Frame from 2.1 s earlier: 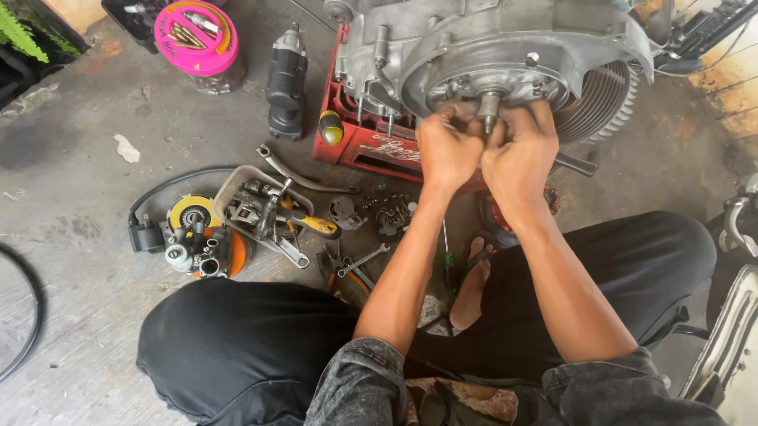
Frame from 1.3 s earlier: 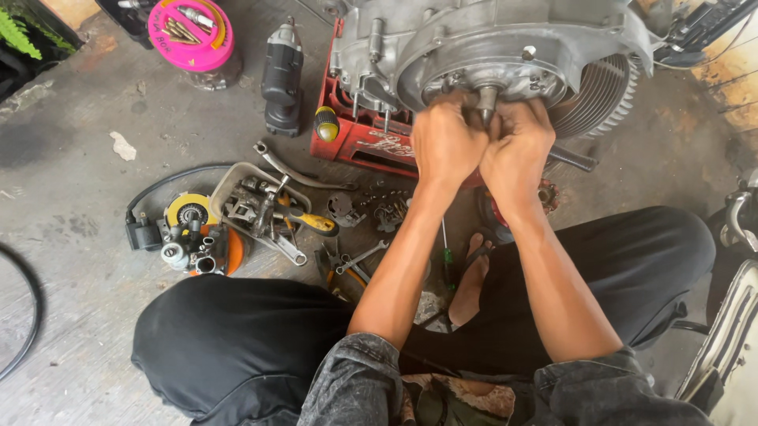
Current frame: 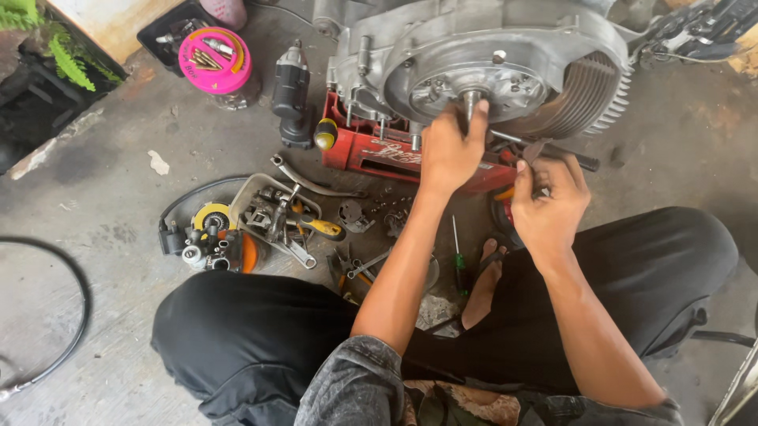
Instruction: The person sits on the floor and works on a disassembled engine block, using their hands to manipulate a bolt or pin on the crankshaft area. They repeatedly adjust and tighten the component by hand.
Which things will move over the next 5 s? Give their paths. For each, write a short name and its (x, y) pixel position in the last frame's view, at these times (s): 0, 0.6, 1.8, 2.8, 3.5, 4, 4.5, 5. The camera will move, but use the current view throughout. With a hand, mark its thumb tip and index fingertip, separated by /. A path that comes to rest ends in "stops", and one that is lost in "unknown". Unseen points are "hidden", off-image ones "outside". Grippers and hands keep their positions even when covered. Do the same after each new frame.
small brown sandpaper strip: (533, 151) (537, 170) (487, 132) (494, 124) (479, 118) (481, 116) (489, 115) (493, 111)
left hand: (484, 102)/(474, 121) (471, 87)/(497, 96) (478, 126)/(469, 140) (508, 109)/(496, 119) (461, 120)/(462, 110) (458, 112)/(441, 112) (469, 104)/(451, 100) (480, 112)/(463, 114)
right hand: (528, 162)/(527, 168) (529, 181)/(533, 187) (501, 136)/(504, 132) (492, 122)/(487, 131) (484, 135)/(467, 137) (498, 116)/(491, 104) (505, 108)/(497, 97) (509, 105)/(499, 95)

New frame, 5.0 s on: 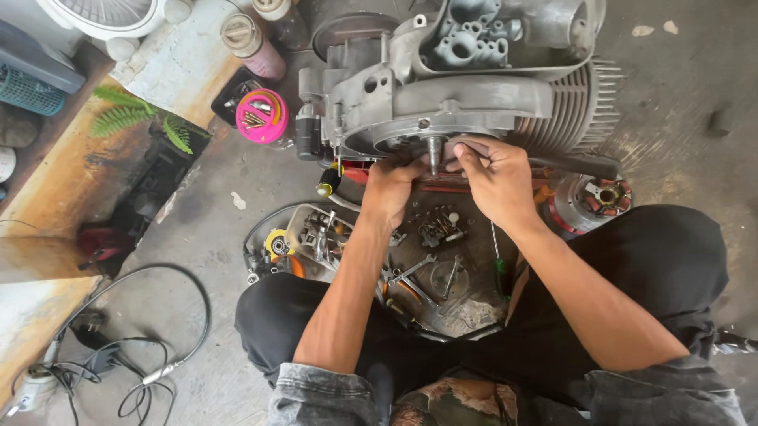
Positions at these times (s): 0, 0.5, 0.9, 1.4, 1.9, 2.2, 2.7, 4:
left hand: (439, 154)/(431, 153) (431, 149)/(430, 149) (428, 150)/(429, 148) (428, 149)/(430, 146) (436, 149)/(441, 146) (432, 151)/(432, 149) stops

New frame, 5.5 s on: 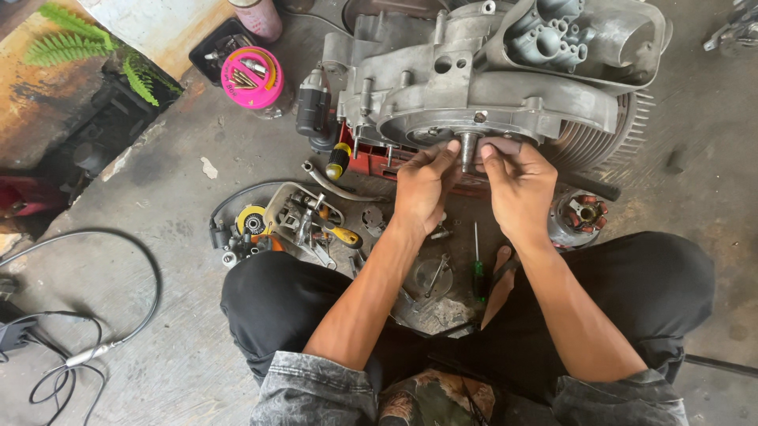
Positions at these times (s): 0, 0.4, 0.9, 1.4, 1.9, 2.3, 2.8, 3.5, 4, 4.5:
small brown sandpaper strip: (483, 148) (482, 150) (482, 148) (481, 146) (479, 146) (481, 148) (480, 148) (477, 148) (474, 150) (459, 146)
left hand: (459, 141)/(457, 144) (445, 140)/(443, 143) (443, 142)/(440, 146) (446, 138)/(443, 144) (448, 139)/(443, 146) (443, 141)/(439, 147) (455, 143)/(443, 143) (460, 148)/(455, 141) (457, 146)/(453, 143) (454, 139)/(451, 141)

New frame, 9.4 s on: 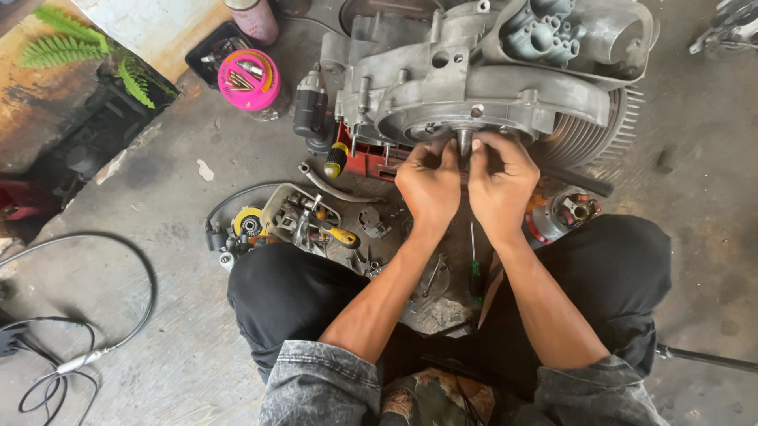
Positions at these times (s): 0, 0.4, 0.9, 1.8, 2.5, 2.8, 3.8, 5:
left hand: (455, 141)/(452, 147) (451, 143)/(449, 153) (452, 142)/(452, 153) (453, 141)/(452, 150) (454, 142)/(455, 153) (455, 139)/(451, 152) (454, 146)/(456, 151) (449, 155)/(455, 162)

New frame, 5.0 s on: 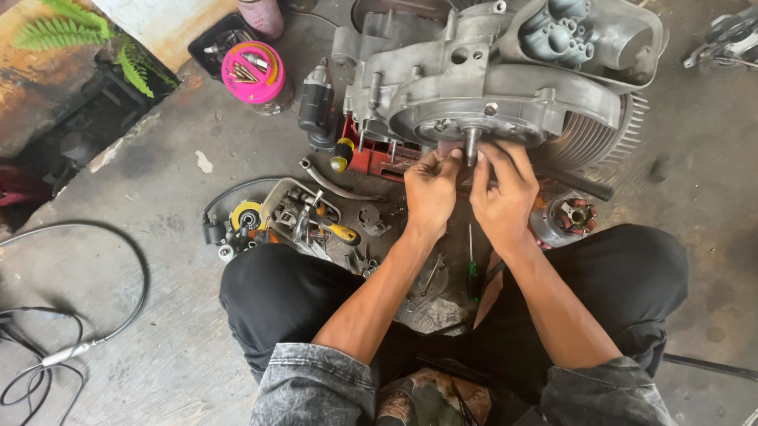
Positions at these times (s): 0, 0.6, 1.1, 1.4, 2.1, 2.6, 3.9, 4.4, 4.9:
left hand: (458, 153)/(463, 161) (459, 146)/(450, 148) (460, 143)/(458, 140) (470, 150)/(466, 143) stops

